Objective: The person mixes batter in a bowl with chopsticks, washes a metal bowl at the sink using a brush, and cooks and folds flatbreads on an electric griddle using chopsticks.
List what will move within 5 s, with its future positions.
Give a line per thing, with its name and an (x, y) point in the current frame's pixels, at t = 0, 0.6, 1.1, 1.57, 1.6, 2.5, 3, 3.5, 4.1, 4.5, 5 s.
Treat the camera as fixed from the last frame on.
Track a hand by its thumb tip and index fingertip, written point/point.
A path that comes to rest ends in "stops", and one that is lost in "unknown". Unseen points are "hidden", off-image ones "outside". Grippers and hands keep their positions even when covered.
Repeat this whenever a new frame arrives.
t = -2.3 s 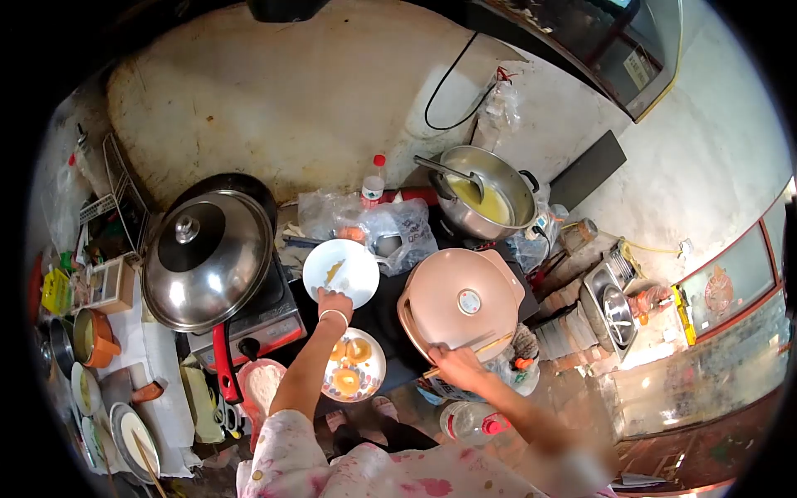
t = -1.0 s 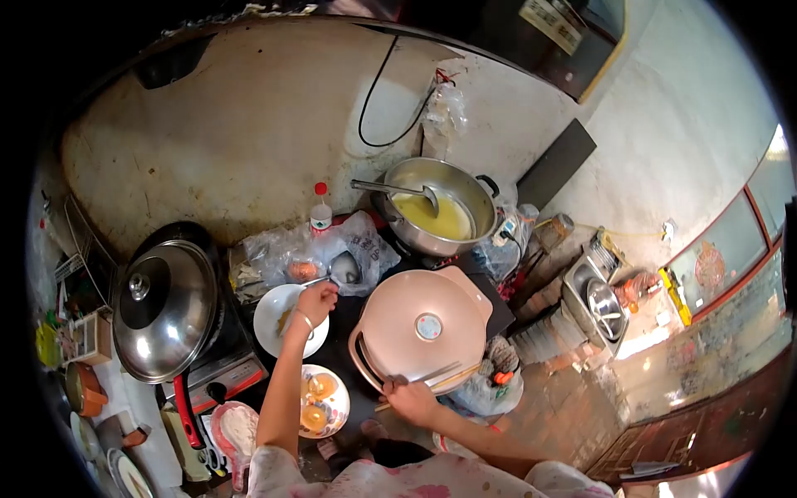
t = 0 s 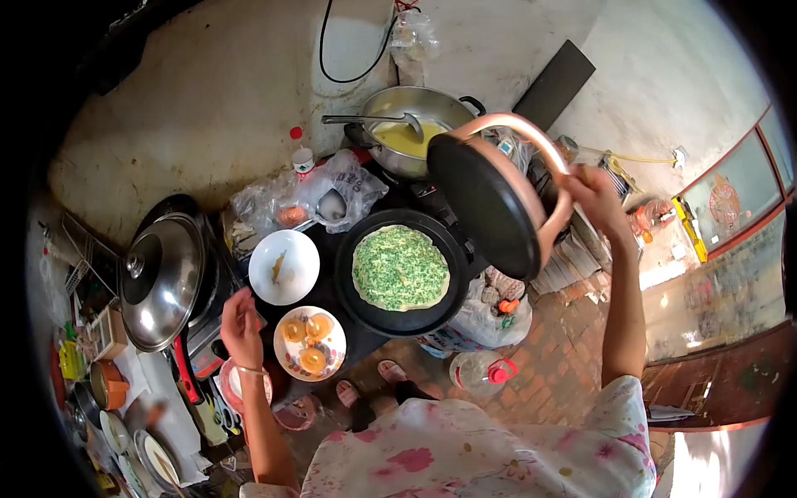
pink electric griddle lid: (492, 203) (527, 194) stops
pair of wooden chopsticks: hidden (617, 181) (634, 185) (496, 319) (495, 321) (456, 281) (417, 299) (482, 277) (415, 261) (410, 276) (413, 286)
green herb flatbread: (400, 268) (400, 268) (400, 268) (400, 268) (400, 268) (383, 264) (383, 254) (402, 243) (369, 259) (366, 285) (368, 285)
left hand: (250, 305)/(247, 293) (269, 341)/(268, 333) (283, 336)/(283, 327) (296, 329)/(297, 320) (297, 328)/(298, 319) (269, 356)/(270, 349) (278, 345)/(279, 338) stops
right hand: (561, 179)/(562, 191) (601, 162)/(603, 181) (639, 185)/(634, 195) (540, 312)/(518, 321) (534, 312)/(514, 321) (479, 276)/(467, 281) (445, 300)/(430, 302) (513, 278)/(496, 281) (440, 253)/(431, 260) (423, 267)/(418, 270) (433, 279)/(428, 284)

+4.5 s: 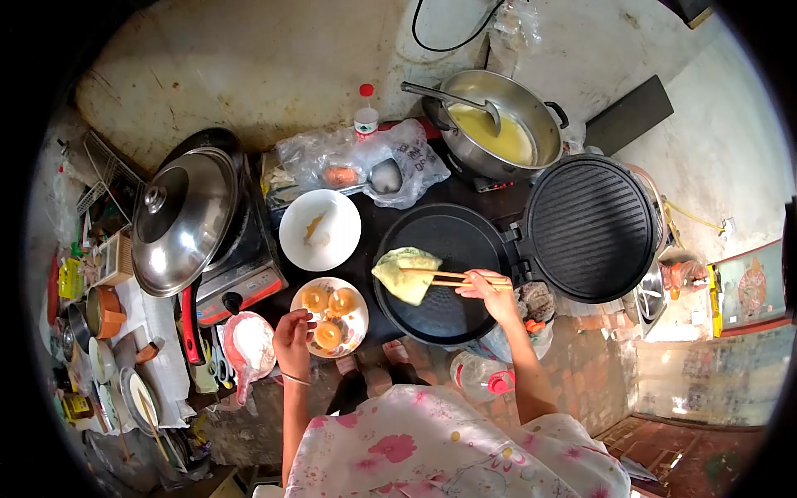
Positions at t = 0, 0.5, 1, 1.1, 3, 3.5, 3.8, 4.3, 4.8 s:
pair of wooden chopsticks: (457, 279) (454, 286) (360, 242) (336, 258) hidden hidden hidden (463, 287) (516, 322)
green herb flatbread: (406, 273) (405, 270) (328, 224) (318, 231) stops
plastic-wrapped oil bottle with metal spout: hidden (73, 175) (73, 175) (73, 175) hidden hidden hidden (45, 296) (296, 360)
left hand: (301, 320)/(304, 313) (299, 321)/(303, 315) (278, 333)/(282, 327) (275, 335)/(279, 328) unknown
right hand: (473, 274)/(466, 274) (476, 285)/(469, 288) (362, 246)/(359, 242) (335, 259)/(335, 253) unknown

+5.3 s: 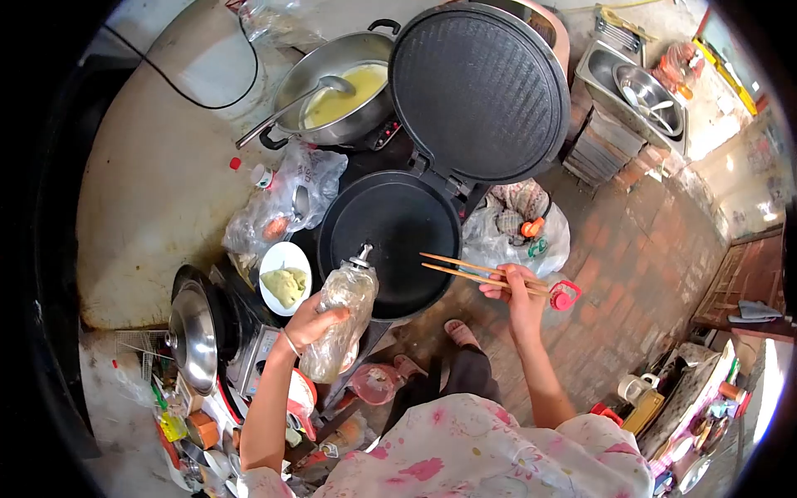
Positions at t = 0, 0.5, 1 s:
plastic-wrapped oil bottle with metal spout: (339, 319) (338, 326) (321, 307)
left hand: (346, 313)/(349, 297) (351, 319)/(350, 309) (334, 295)/(330, 283)

